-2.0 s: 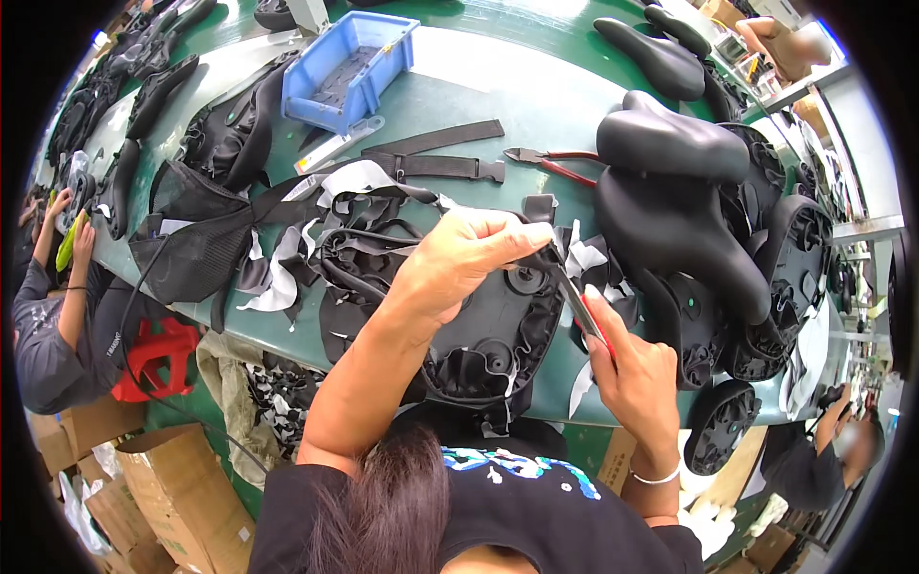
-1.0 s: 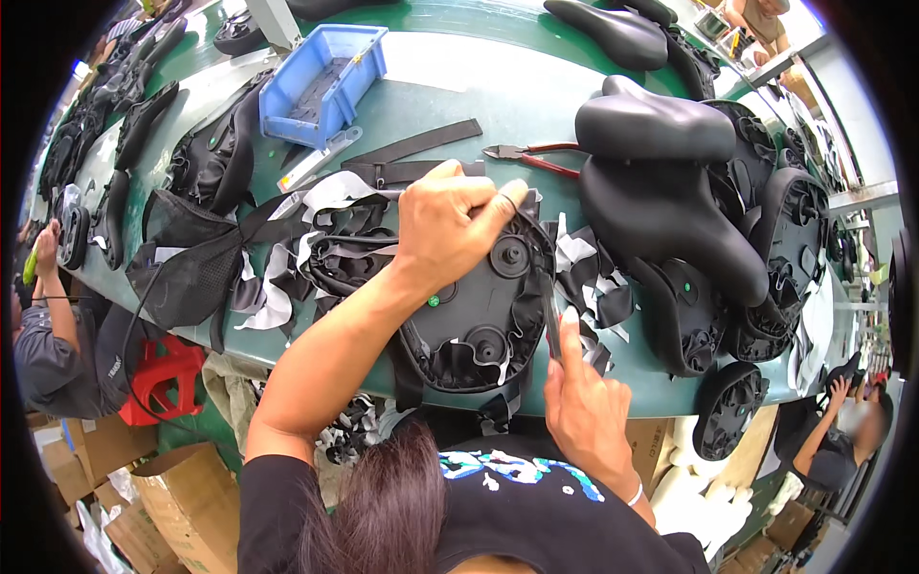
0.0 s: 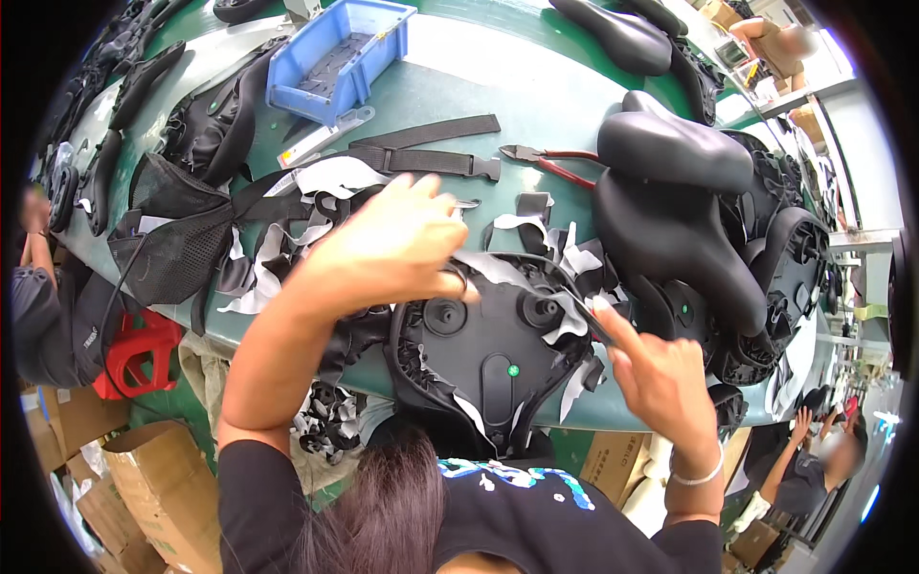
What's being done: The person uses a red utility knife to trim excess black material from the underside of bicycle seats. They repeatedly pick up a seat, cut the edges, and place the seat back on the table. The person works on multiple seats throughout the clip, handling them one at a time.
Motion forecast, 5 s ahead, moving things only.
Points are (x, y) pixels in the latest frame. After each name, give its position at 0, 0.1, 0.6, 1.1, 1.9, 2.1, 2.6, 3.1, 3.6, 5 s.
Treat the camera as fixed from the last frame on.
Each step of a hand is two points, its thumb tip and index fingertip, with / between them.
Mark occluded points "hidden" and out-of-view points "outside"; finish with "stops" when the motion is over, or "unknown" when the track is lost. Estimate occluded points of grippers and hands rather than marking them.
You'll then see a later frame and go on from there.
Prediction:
red utility knife: (599, 330) (604, 315) (585, 359) hidden outside outside (706, 68) (704, 7) outside (614, 326)
black bicycle seat: (488, 347) (486, 347) (468, 353) outside outside stops
black bicycle seat: (620, 36) (620, 36) (620, 36) (620, 36) (606, 10) (582, 14) (504, 169) stops
black bicycle seat: hidden hidden hidden outside outside outside (514, 39) (549, 68) stops
black bicycle seat: (695, 79) (695, 79) (695, 79) (695, 79) (695, 79) (695, 79) (695, 79) outside (462, 160) (476, 303)
strip of black and white cover material: (495, 270) (527, 254) (419, 139) (433, 141) hidden hidden hidden hidden hidden hidden
left hand: (410, 254)/(417, 251) (521, 256)/(505, 237) (420, 160)/(389, 107) outside (565, 27)/(541, 5) (533, 60)/(484, 25) (450, 147)/(424, 127) (540, 47)/outside (407, 112)/(427, 75) (498, 242)/(498, 234)
right hand: (623, 358)/(607, 307) (616, 341)/(601, 291) (547, 399)/(605, 336) unknown

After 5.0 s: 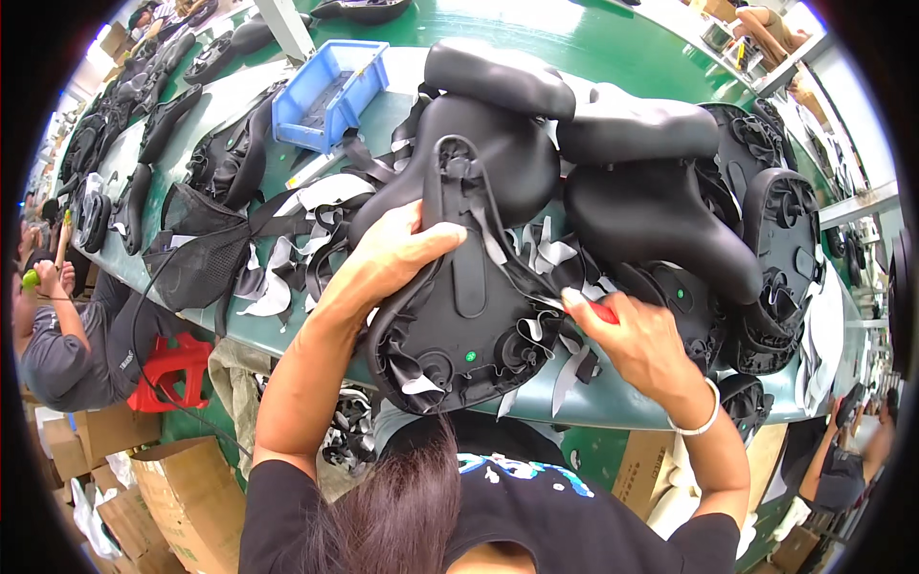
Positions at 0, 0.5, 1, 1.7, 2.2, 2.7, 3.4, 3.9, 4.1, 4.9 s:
red utility knife: (595, 310) (606, 367) (556, 294) (538, 332) (544, 322) (542, 279) (594, 368) (584, 319) (630, 235) (672, 296)
black bicycle seat: (500, 79) (500, 79) (500, 79) (500, 79) (500, 79) (500, 79) (500, 79) (500, 79) (500, 79) (456, 79)
black bicycle seat: (462, 301) (443, 341) (412, 343) (398, 346) (443, 311) (474, 360) (484, 364) (476, 345) (465, 319) (466, 12)
strip of black and white cover material: hidden hidden (485, 325) (406, 264) (462, 203) (364, 273) (468, 198) (364, 191) (346, 189) hidden
left hand: (458, 235)/(464, 231) (389, 291)/(395, 283) (492, 340)/(479, 290) (487, 263)/(496, 298) (471, 244)/(455, 247) (415, 282)/(431, 320) (470, 142)/(465, 158) (406, 245)/(366, 211) (402, 248)/(416, 231) (322, 42)/(344, 20)
right hand: (606, 328)/(567, 293) (577, 387)/(601, 340) (516, 353)/(538, 288) (539, 368)/(545, 317) (563, 349)/(552, 300) (583, 289)/(552, 265) (606, 399)/(601, 350) (542, 346)/(608, 288) (599, 273)/(641, 201) (660, 302)/(671, 275)

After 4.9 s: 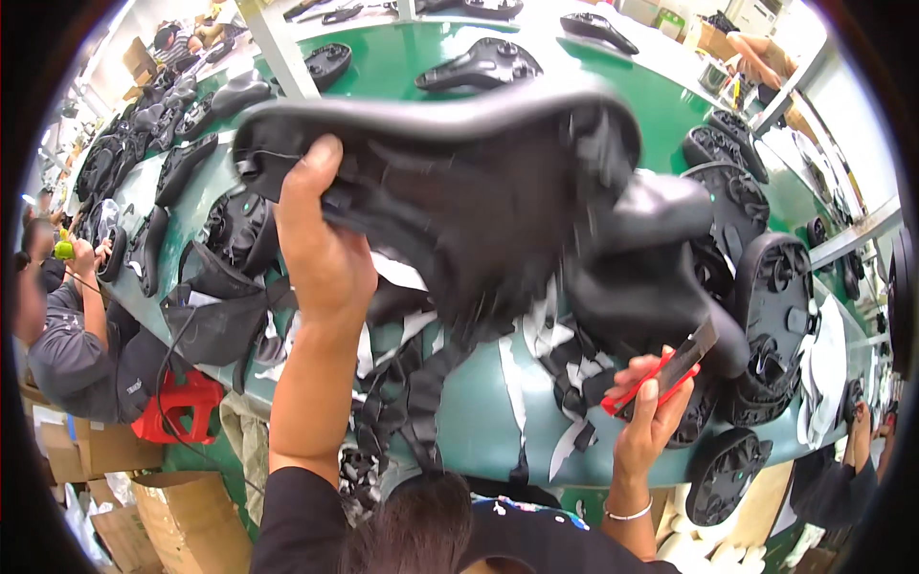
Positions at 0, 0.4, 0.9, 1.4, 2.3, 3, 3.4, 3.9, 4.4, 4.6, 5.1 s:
red utility knife: (663, 373) (594, 397) (568, 421) (592, 336) (562, 430) (558, 400) (584, 388) (596, 372) (567, 464) (627, 429) (807, 440)
black bicycle seat: (459, 187) (465, 391) (471, 383) (442, 413) (431, 402) (464, 378) (489, 432) (499, 383) (504, 397) (492, 385) (451, 397)
strip of black and white cover material: hidden hidden hidden (555, 392) (534, 377) (481, 312) (364, 325) (357, 326) (357, 326) (357, 326) hidden
left hand: (331, 156)/(351, 125) (454, 340)/(446, 308) (460, 324)/(451, 305) (388, 383)/(362, 360) (535, 431)/(532, 451) (428, 286)/(452, 287) (259, 359)/(286, 384) (468, 406)/(432, 348) (508, 463)/(442, 391) (480, 453)/(421, 383) (401, 399)/(428, 316)
right hand: (650, 381)/(664, 352) (581, 413)/(600, 373) (572, 453)/(569, 409) (565, 365)/(585, 314) (557, 443)/(560, 397) (584, 421)/(569, 380) (613, 401)/(584, 370) (602, 396)/(594, 356) (562, 488)/(579, 452) (586, 458)/(628, 414) (768, 415)/(793, 406)

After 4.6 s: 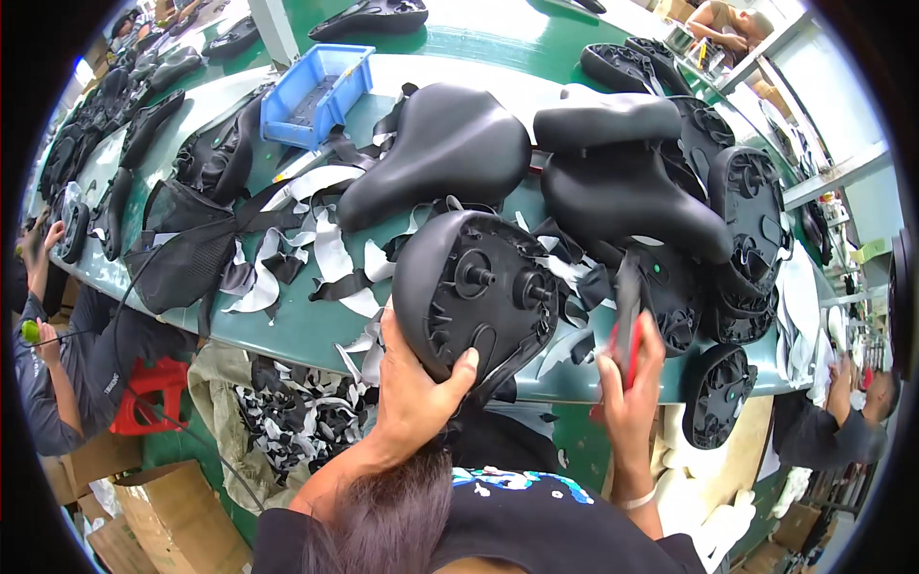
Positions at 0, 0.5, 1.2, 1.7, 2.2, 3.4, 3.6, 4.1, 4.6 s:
red utility knife: (625, 330) (801, 340) (575, 340) (604, 312) (587, 318) (521, 365) (609, 321) (552, 294) (551, 328)
black bicycle seat: (477, 301) (436, 312) (476, 21) stops
black bicycle seat: (620, 69) (620, 69) (623, 64) outside (463, 284) (438, 287) (445, 295) (435, 321) (435, 325)
left hand: (477, 359)/(408, 286) (397, 276)/(420, 204) (583, 55)/(567, 60) (343, 15)/(362, 7) (430, 326)/(415, 289) (436, 336)/(419, 325) (415, 302)/(386, 278) (499, 295)/(466, 298) (479, 308)/(444, 319)
right hand: (586, 365)/(624, 315) (760, 316)/(782, 310) (556, 349)/(564, 344) (581, 327)/(591, 309) (566, 347)/(581, 320) (519, 382)/(520, 347) (577, 344)/(584, 312) (553, 324)/(558, 279) (591, 353)/(558, 308)

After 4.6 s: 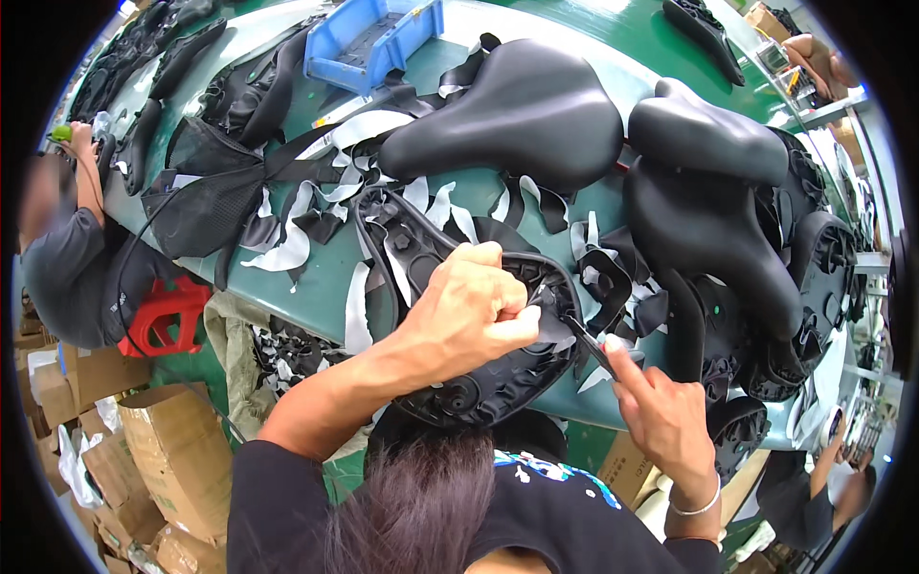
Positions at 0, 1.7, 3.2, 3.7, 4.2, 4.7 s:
red utility knife: (597, 352) (643, 340) (611, 408) (630, 351) (629, 310) (646, 322)
black bicycle seat: (474, 323) (536, 340) (519, 364) (511, 353) outside outside
black bicycle seat: (702, 33) (702, 33) (702, 33) (702, 33) (702, 33) outside
strip of black and white cover material: (549, 324) (316, 276) (572, 204) (372, 126) hidden hidden
left hand: (527, 317)/(485, 323) (59, 189)/(81, 231) unknown
right hand: (630, 386)/(611, 336) (667, 387)/(656, 337) (598, 444)/(625, 395) (572, 381)/(637, 336) (604, 331)/(626, 304) (612, 335)/(624, 324)

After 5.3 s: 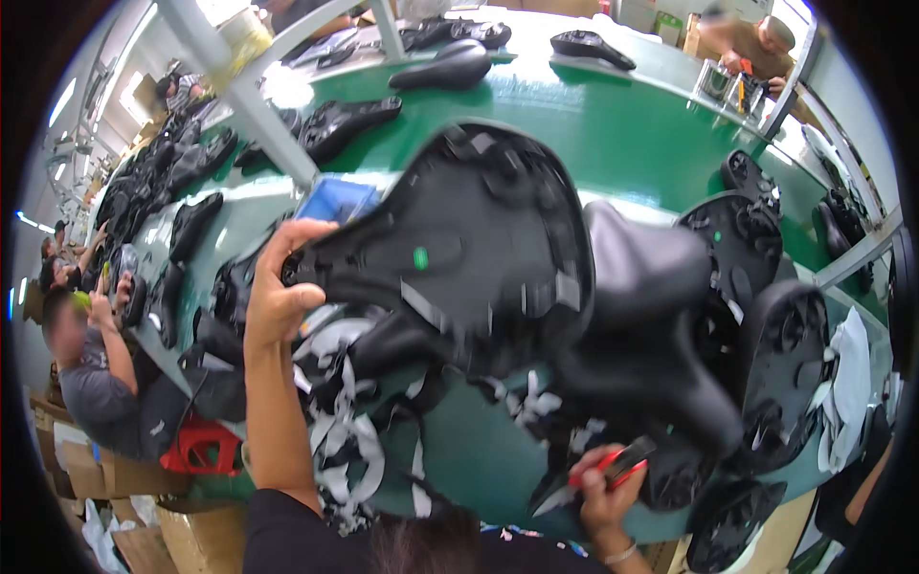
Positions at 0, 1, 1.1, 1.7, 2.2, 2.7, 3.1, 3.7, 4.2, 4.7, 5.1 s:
red utility knife: (615, 465) (547, 464) (539, 488) (632, 401) (551, 465) (554, 486) (550, 455) (536, 430) (595, 464) (567, 460) (547, 512)
black bicycle seat: (467, 251) (426, 455) (425, 461) (427, 482) (452, 483) (448, 481) (466, 457) (501, 484) (510, 466) (472, 431) (467, 464)
strip of black and white cover material: hidden hidden hidden (575, 429) (502, 457) (439, 447) (498, 428) (423, 484) (375, 397) hidden hidden
left hand: (332, 293)/(323, 229) (426, 385)/(433, 360) (415, 397)/(420, 372) (374, 443)/(327, 417) (509, 448)/(484, 455) (493, 464)/(488, 465) (490, 423)/(485, 417) (401, 469)/(441, 484) (354, 418)/(334, 387) (442, 444)/(425, 389) (487, 530)/(445, 459)
right hand: (585, 471)/(605, 450) (570, 497)/(550, 462) (544, 517)/(545, 478) (596, 429)/(613, 395) (572, 490)/(552, 457) (565, 501)/(558, 466) (559, 472)/(554, 434) (591, 431)/(545, 426) (617, 484)/(597, 448) (571, 479)/(577, 439) (544, 532)/(565, 497)

